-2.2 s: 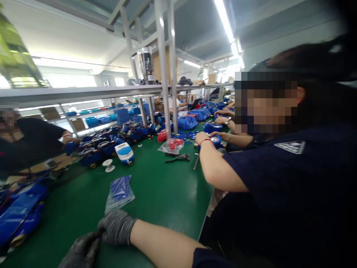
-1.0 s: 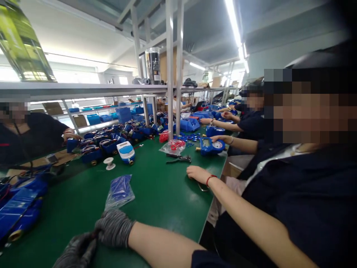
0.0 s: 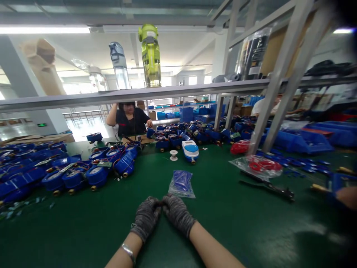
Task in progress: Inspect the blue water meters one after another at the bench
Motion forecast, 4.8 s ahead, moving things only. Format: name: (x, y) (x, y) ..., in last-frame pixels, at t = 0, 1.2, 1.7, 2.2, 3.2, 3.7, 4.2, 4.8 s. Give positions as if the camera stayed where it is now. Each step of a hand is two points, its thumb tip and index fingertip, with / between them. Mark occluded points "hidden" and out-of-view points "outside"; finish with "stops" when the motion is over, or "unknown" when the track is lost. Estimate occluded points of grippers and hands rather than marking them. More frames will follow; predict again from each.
right hand: (165, 206)/(162, 205) (160, 209)/(161, 204) (160, 209)/(160, 205) (161, 208)/(161, 203) (166, 204)/(163, 203) (162, 205)/(161, 204) (163, 203)/(161, 203) (171, 197)/(164, 193)

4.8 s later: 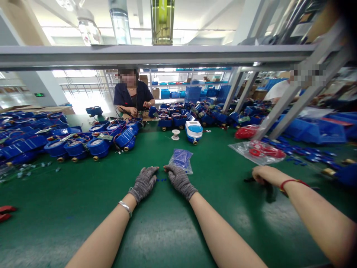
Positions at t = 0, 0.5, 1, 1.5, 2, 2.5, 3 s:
left hand: (155, 176)/(157, 168) (159, 178)/(159, 172) (157, 174)/(156, 168) (153, 171)/(154, 165) (153, 169)/(154, 165) (152, 169)/(152, 165) (155, 179)/(153, 174)
right hand: (170, 171)/(164, 168) (166, 176)/(165, 176) (174, 171)/(169, 166) (171, 172)/(166, 168) (170, 173)/(163, 169) stops

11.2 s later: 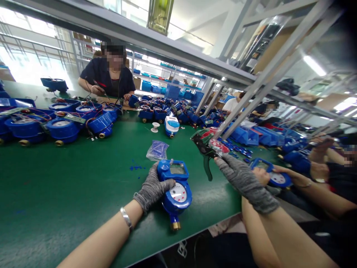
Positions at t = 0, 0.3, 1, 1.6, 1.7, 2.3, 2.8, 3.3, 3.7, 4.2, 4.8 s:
blue water meter with white dial: (175, 191) (175, 191) (91, 205) (86, 195) (86, 196) (86, 196) (86, 197) (85, 196) (86, 196) (85, 197) (82, 201)
black pliers: (206, 154) (213, 164) stops
left hand: (176, 183)/(164, 162) (177, 183)/(166, 162) (92, 191)/(94, 169) (78, 186)/(89, 161) (78, 186)/(88, 161) (80, 185)/(88, 162) (80, 185)/(89, 161) (79, 186)/(89, 162) (78, 186)/(88, 162) (79, 186)/(88, 161) (78, 185)/(83, 164)
right hand: (223, 163)/(219, 163) (215, 166)/(216, 171) (154, 169)/(152, 163) (149, 168)/(148, 167) (149, 168)/(148, 166) (151, 166)/(149, 165) (147, 165)/(146, 164) (121, 172)/(121, 174) (122, 180)/(118, 178) (112, 175)/(115, 181) (144, 173)/(144, 172)

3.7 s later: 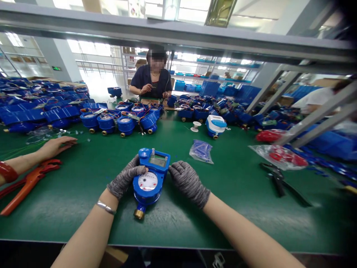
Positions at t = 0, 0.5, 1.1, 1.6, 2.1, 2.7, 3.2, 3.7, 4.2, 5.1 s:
blue water meter with white dial: (150, 179) (149, 179) (150, 181) (150, 181) (150, 181) (149, 181) (149, 182) (156, 181) (159, 183) (161, 186)
left hand: (147, 169)/(148, 152) (147, 169)/(148, 151) (148, 168)/(147, 153) (146, 168)/(147, 153) (146, 167)/(146, 153) (147, 168)/(148, 154) (145, 168)/(147, 154) (150, 175)/(140, 161) (144, 190)/(130, 174) (161, 204)/(146, 179)
right hand: (172, 172)/(167, 170) (164, 166)/(166, 172) (189, 171)/(188, 169) (186, 172)/(185, 173) (186, 172)/(186, 173) (165, 173)/(164, 176) (165, 185)/(159, 182) (168, 169)/(162, 171) (170, 159)/(167, 156) (188, 162)/(187, 163)

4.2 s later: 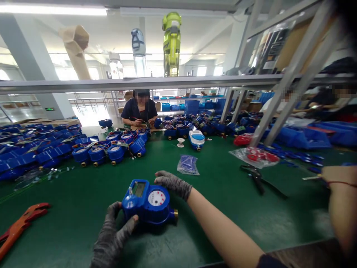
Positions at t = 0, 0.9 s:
left hand: (134, 213)/(121, 200) (150, 224)/(134, 200)
right hand: (157, 178)/(156, 175) (176, 178)/(176, 178)

